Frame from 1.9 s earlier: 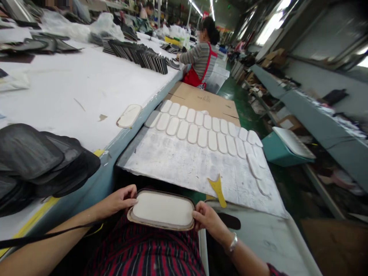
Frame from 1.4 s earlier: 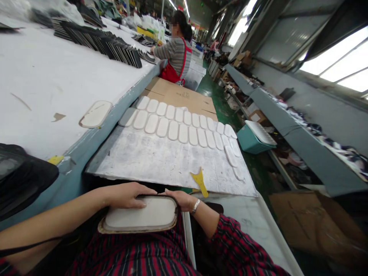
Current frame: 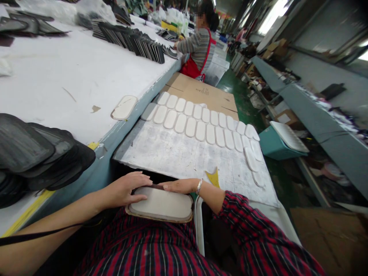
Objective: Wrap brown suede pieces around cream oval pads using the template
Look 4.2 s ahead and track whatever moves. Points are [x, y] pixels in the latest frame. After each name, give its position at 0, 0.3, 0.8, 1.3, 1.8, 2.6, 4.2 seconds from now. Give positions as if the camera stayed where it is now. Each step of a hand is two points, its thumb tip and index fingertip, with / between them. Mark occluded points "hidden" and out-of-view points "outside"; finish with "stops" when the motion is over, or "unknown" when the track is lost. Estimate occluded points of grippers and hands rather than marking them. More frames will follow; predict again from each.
yellow forked plastic tool: [213, 179] [213, 179] [213, 179] [213, 179] [213, 179] [213, 176] [204, 174]
left hand: [145, 197]/[152, 186] [158, 235]/[169, 217] [164, 226]/[172, 220] [168, 211]/[174, 209] [138, 218]/[141, 212] [159, 220]/[167, 187] [172, 217]/[184, 190]
right hand: [162, 188]/[155, 186] [194, 213]/[191, 204] [185, 227]/[185, 229] [182, 218]/[182, 219] [156, 222]/[160, 220] [210, 192]/[212, 186] [218, 188]/[215, 185]

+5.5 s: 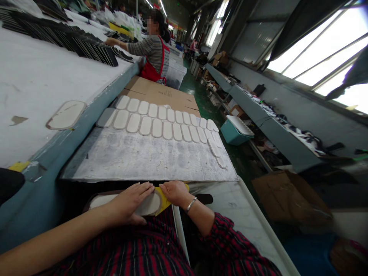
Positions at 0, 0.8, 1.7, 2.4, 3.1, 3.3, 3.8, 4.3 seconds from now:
brown bag with cream oval pad: [124, 204] [119, 206] [124, 207] [127, 210] [120, 209] [123, 211] [122, 213] [120, 213]
yellow forked plastic tool: [164, 196] [163, 207] [147, 190] [101, 192] [152, 205] [158, 241] [85, 266] outside
left hand: [142, 222]/[154, 188] [150, 228]/[159, 183] [68, 194]/[92, 185] [80, 201]/[97, 201] [89, 204]/[104, 193] [87, 206]/[102, 193] [65, 207]/[98, 194] [81, 190]/[110, 191]
right hand: [160, 185]/[165, 191] [167, 194]/[168, 201] [142, 177]/[150, 182] [84, 197]/[101, 189] [153, 199]/[156, 203] [158, 231]/[159, 230] [90, 246]/[92, 249] [76, 242]/[58, 253]

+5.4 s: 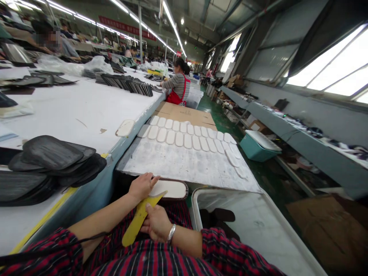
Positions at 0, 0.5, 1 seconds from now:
yellow forked plastic tool: [141, 215] [204, 185] [201, 173]
left hand: [157, 176]/[155, 179] [143, 191]/[142, 178] [138, 183]/[142, 178]
right hand: [146, 203]/[143, 206] [202, 182]/[203, 182] [200, 173]/[204, 171]

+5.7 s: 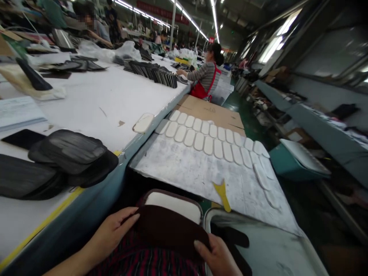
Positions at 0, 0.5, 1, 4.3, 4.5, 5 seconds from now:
brown oval suede piece: [171, 231] [175, 210] [174, 208] [172, 209] [173, 207] [169, 205]
left hand: [139, 216]/[144, 215] [151, 197]/[143, 207] [151, 194]/[143, 203] [150, 197]/[141, 206] [151, 198]/[142, 207] [149, 199]/[139, 207]
right hand: [196, 240]/[188, 240] [199, 211]/[195, 213] [198, 208]/[194, 214] [203, 216]/[208, 225] [196, 212]/[202, 200] [164, 226]/[172, 192]

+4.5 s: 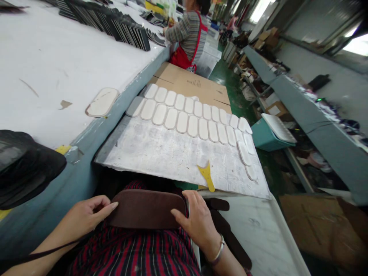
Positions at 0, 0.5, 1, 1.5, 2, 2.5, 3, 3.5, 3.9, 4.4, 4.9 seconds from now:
brown oval suede piece: [148, 209] [142, 208] [140, 210] [139, 211] [149, 209] [150, 207] [147, 208] [146, 207] [144, 209] [138, 212] [147, 209]
left hand: [118, 203]/[107, 215] [113, 207]/[100, 219] [106, 199]/[110, 197] [114, 211]/[120, 198] [132, 221]/[144, 201] [154, 227]/[161, 205] [162, 237]/[178, 216] [146, 234]/[165, 237] [120, 234]/[137, 234] [115, 228]/[125, 212] [133, 208]/[138, 187]
right hand: [176, 210]/[182, 195] [137, 234]/[145, 192] [121, 221]/[127, 193] [117, 231]/[124, 195] [169, 232]/[179, 195] [170, 231]/[178, 194] [187, 212]/[182, 201] [177, 222]/[182, 198] [154, 227]/[159, 196] [138, 248]/[144, 200] [167, 202]/[164, 189]

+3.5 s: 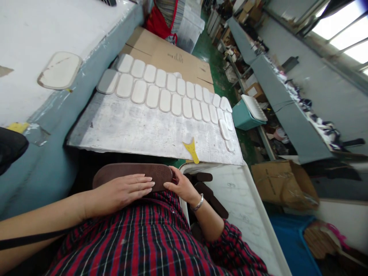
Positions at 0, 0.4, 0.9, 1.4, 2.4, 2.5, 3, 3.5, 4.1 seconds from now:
brown oval suede piece: [133, 176] [131, 177] [125, 180] [134, 178] [135, 181] [135, 181] [133, 177] [129, 180] outside
left hand: [136, 197]/[154, 196] [109, 201]/[127, 198] [103, 197]/[111, 182] [119, 178]/[122, 161] [128, 190]/[138, 172] [130, 190]/[140, 174] [113, 204]/[133, 198] [97, 173]/[115, 171] outside/[17, 210]
right hand: [164, 185]/[168, 166] [143, 190]/[145, 166] [130, 207]/[130, 169] [154, 169]/[150, 160] [143, 189]/[142, 164] [143, 190]/[143, 164] [148, 204]/[138, 197] [145, 203]/[157, 162] outside

